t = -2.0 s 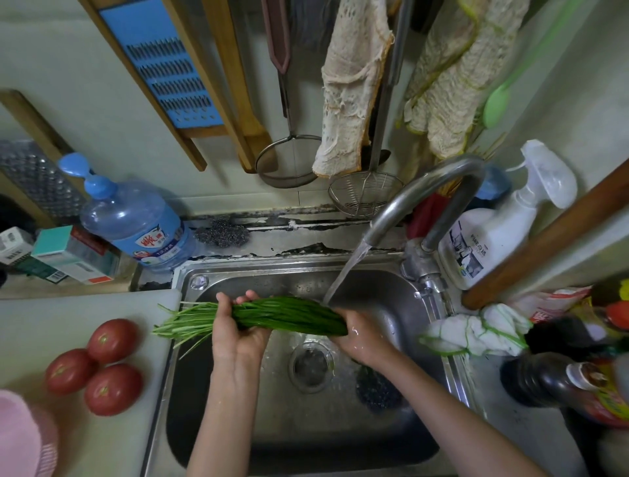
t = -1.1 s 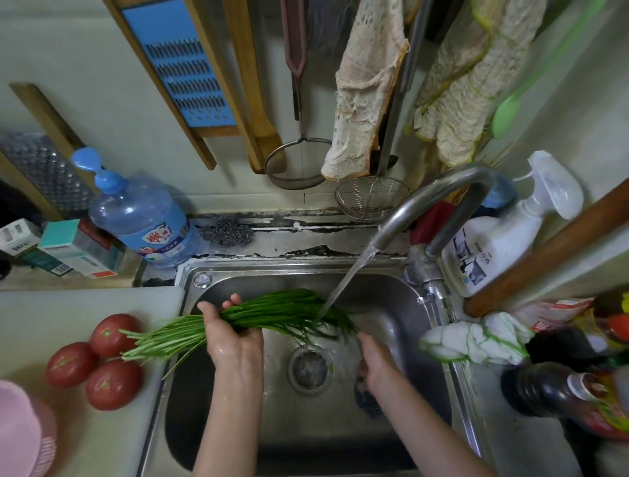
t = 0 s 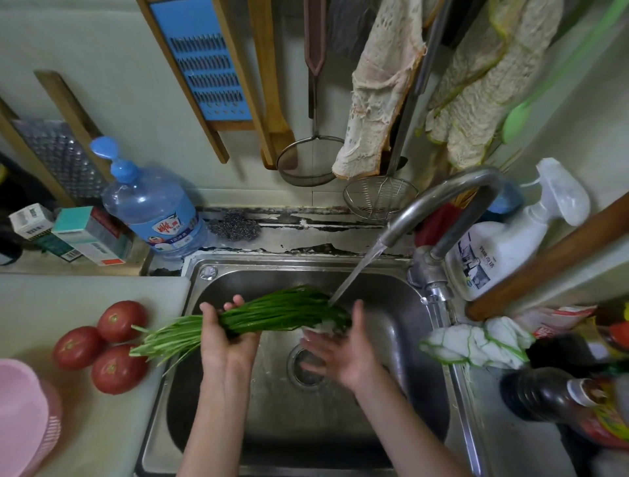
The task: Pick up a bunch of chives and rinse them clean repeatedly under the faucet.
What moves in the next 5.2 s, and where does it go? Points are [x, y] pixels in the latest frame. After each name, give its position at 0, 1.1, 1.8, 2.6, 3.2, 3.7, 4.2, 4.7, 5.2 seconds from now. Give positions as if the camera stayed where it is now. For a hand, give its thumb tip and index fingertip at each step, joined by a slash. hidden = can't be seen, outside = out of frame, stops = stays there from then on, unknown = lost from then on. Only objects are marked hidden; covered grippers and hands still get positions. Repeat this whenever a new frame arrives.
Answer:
bunch of green chives: [246, 318] [224, 326] [338, 357] [345, 334] [349, 337] [351, 346] [328, 334] [301, 308] [307, 307]
left hand: [206, 295]/[219, 303] [189, 302]/[198, 313] [352, 323]/[350, 328] [354, 297]/[360, 308] [322, 275]/[333, 288] [308, 279]/[309, 274] [323, 296]/[332, 301] [296, 289]/[308, 289] [296, 277]/[313, 280]
right hand: [354, 300]/[319, 324] [329, 308]/[327, 325] [360, 350]/[359, 348] [334, 357]/[334, 344] [354, 370]/[361, 358] [361, 377]/[364, 362] [320, 358]/[318, 327] [289, 309]/[306, 288] [298, 309]/[316, 309]

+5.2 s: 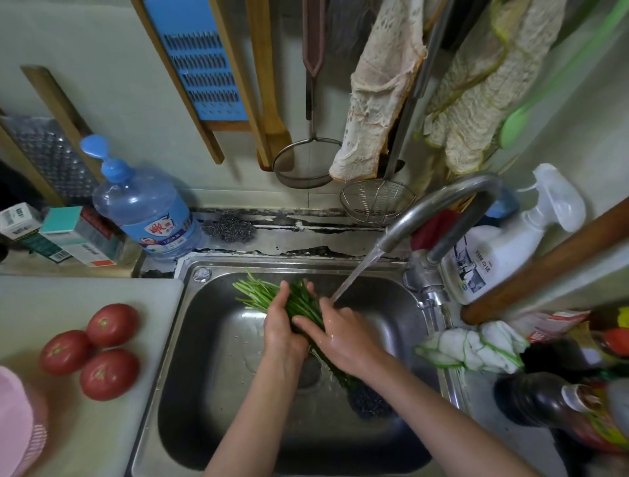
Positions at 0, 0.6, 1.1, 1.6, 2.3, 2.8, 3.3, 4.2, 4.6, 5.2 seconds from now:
bunch of green chives: [303, 312] [304, 318] [304, 323] [295, 328] [318, 323] [317, 314] [315, 308] [319, 313] [345, 319] [354, 323]
left hand: [292, 281]/[309, 284] [276, 282]/[286, 289] [271, 305]/[280, 308] [268, 315]/[285, 307] [282, 315]/[292, 309] [301, 270]/[301, 290] [303, 272]/[315, 277] [322, 276]/[325, 282] [328, 275]/[330, 276] [338, 288]/[353, 294]
right hand: [294, 314]/[312, 313] [291, 342]/[299, 329] [342, 287]/[344, 307] [321, 283]/[333, 290] [362, 270]/[344, 290] [334, 301]/[346, 325] [312, 314]/[319, 309] [310, 344]/[331, 278] [345, 342]/[351, 340] [331, 334]/[330, 345]

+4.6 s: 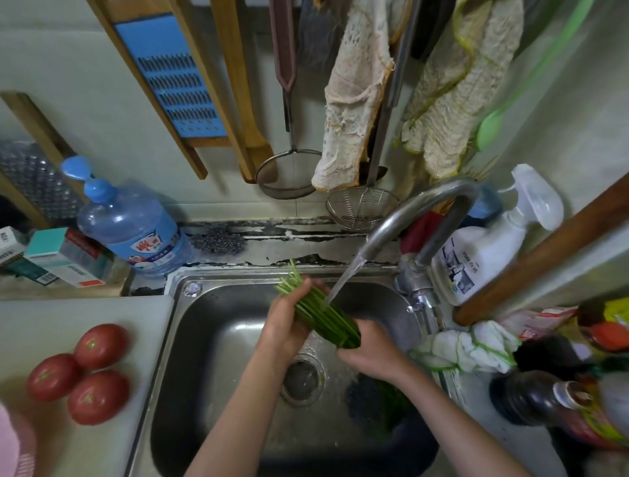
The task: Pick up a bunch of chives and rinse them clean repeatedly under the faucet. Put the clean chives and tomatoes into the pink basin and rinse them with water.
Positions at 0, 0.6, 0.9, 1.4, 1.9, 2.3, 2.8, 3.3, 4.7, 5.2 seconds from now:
bunch of green chives: [336, 328] [345, 332] [323, 325] [311, 319] [284, 324] [273, 336] [274, 348] [249, 344] [75, 403] outside
pink plastic basin: [12, 443] [12, 443] [12, 443] [12, 443] [12, 443] [12, 443] [12, 443] [12, 443] [12, 443] [11, 475]
metal faucet handle: [421, 305] [421, 305] [421, 305] [421, 305] [421, 305] [421, 307] [411, 305] [413, 331] hidden hidden
left hand: [317, 284]/[321, 284] [327, 297]/[344, 302] [325, 290]/[329, 292] [296, 287]/[297, 295] [266, 296]/[263, 307] [278, 304]/[275, 302] [304, 335]/[299, 336] [263, 322]/[265, 320] outside outside
right hand: [337, 351]/[343, 349] [322, 344]/[321, 356] [306, 339]/[311, 337] [314, 343]/[330, 330] [327, 350]/[332, 330] [401, 316]/[409, 333] [386, 308]/[398, 319] [244, 377]/[253, 334] [77, 435]/[73, 419] outside

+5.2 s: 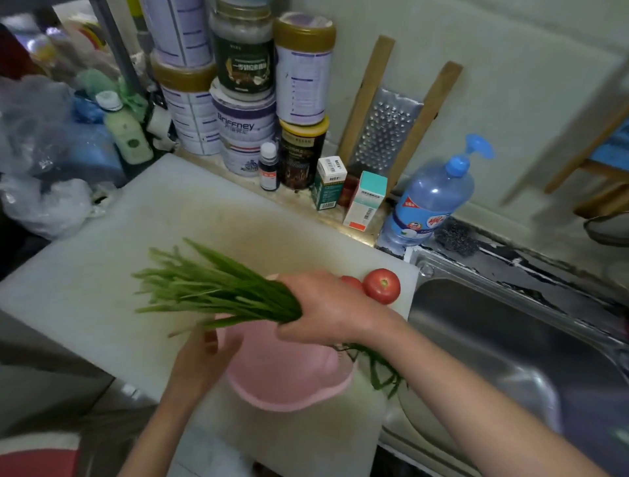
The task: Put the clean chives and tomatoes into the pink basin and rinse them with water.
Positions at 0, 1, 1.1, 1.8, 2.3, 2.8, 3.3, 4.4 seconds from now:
bunch of green chives: [270, 300] [273, 335] [277, 335] [261, 367] [268, 368] [265, 370] [260, 370] [255, 370]
red tomato: [385, 328] [385, 328] [385, 328] [385, 328] [379, 322] [300, 323] [287, 330] [287, 330]
red tomato: [350, 283] [350, 283] [350, 283] [350, 283] [350, 283] [350, 283] [350, 283] [287, 311]
left hand: [244, 336]/[225, 328] [256, 311]/[239, 288] [261, 309]/[240, 285] [259, 321]/[231, 272] [281, 320]/[226, 272] [270, 329]/[237, 300] [264, 324]/[239, 305] [262, 323]/[240, 305]
right hand: [278, 326]/[277, 313] [301, 387]/[316, 323] [297, 385]/[311, 319] [270, 383]/[271, 364] [360, 339]/[381, 306] [298, 355]/[293, 307] [356, 291]/[331, 253] [275, 324]/[290, 286]

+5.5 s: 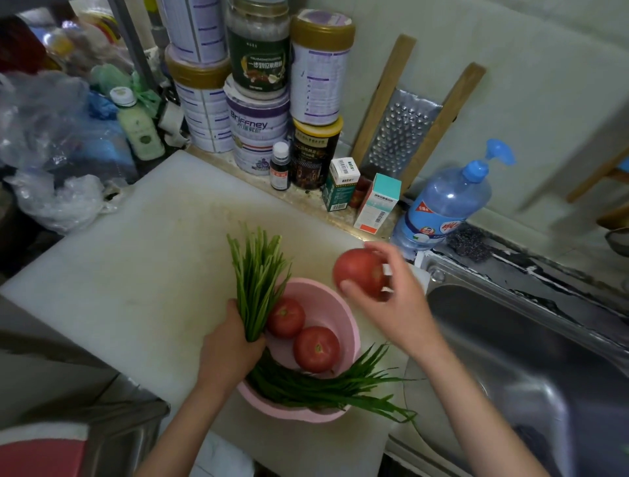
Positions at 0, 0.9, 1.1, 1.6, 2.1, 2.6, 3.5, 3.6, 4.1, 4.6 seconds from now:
bunch of green chives: [267, 379] [256, 370] [259, 378] [316, 394] [543, 452] [620, 459] [628, 424] [617, 417] [605, 417] [592, 423]
pink plastic basin: [299, 349] [297, 348] [294, 350] [358, 369] [573, 442] outside outside outside outside [623, 431]
red tomato: [316, 349] [316, 349] [316, 349] [447, 388] outside outside outside outside hidden hidden
red tomato: [285, 318] [285, 318] [285, 318] [355, 334] [596, 419] outside outside outside outside outside
red tomato: [359, 272] [282, 362] [283, 358] [347, 380] [565, 451] outside [627, 458] outside [616, 455] [604, 434]
left hand: [265, 332]/[248, 308] [276, 334]/[247, 314] [274, 349]/[258, 327] [343, 371]/[316, 327] [588, 447]/[551, 425] outside/[619, 434] outside/[599, 410] outside/[601, 415] outside/[592, 407] [618, 422]/[601, 412]
right hand: [339, 287]/[359, 247] [287, 369]/[279, 321] [334, 323]/[341, 286] [418, 359]/[400, 333] outside/[617, 419] outside outside [608, 359]/[627, 335] [612, 334]/[619, 316] [624, 406]/[596, 381]

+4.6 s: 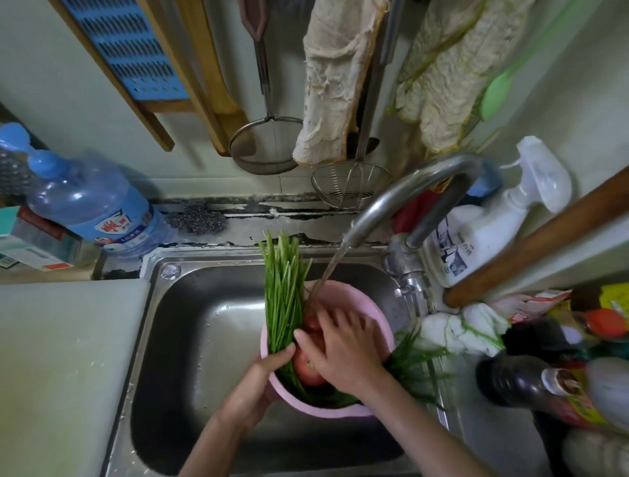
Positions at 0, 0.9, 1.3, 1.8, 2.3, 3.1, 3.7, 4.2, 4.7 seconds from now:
bunch of green chives: [287, 362] [267, 352] [254, 351] [263, 333] [254, 327] [249, 341] [250, 334] [251, 342] [224, 378]
pink plastic basin: [327, 348] [310, 335] [286, 323] [298, 312] [286, 304] [281, 319] [293, 312] [292, 317] [261, 348]
red tomato: hidden hidden [310, 310] [315, 296] [308, 288] [302, 306] [308, 297] [312, 302] [280, 348]
red tomato: [312, 318] [293, 309] [272, 297] [282, 287] [273, 285] [268, 294] [272, 293] [273, 297] [243, 328]
red tomato: [310, 362] [301, 352] [283, 339] [296, 327] [288, 320] [283, 335] [287, 328] [286, 334] [264, 365]
metal faucet handle: [409, 289] [409, 289] [409, 289] [409, 289] [409, 289] [409, 289] [407, 288] [402, 277] [405, 282]
left hand: [301, 350]/[311, 338] [286, 345]/[283, 321] [262, 336]/[261, 309] [281, 324]/[265, 295] [271, 317]/[267, 298] [264, 336]/[253, 305] [265, 330]/[267, 306] [266, 335]/[273, 314] [243, 375]/[239, 338]
right hand: [298, 333]/[312, 306] [315, 298]/[312, 306] [329, 323]/[344, 288] [331, 318]/[329, 297] [322, 304]/[312, 296] [317, 309]/[318, 278] [393, 303]/[388, 314] [394, 286]/[390, 289] [316, 311]/[323, 318]

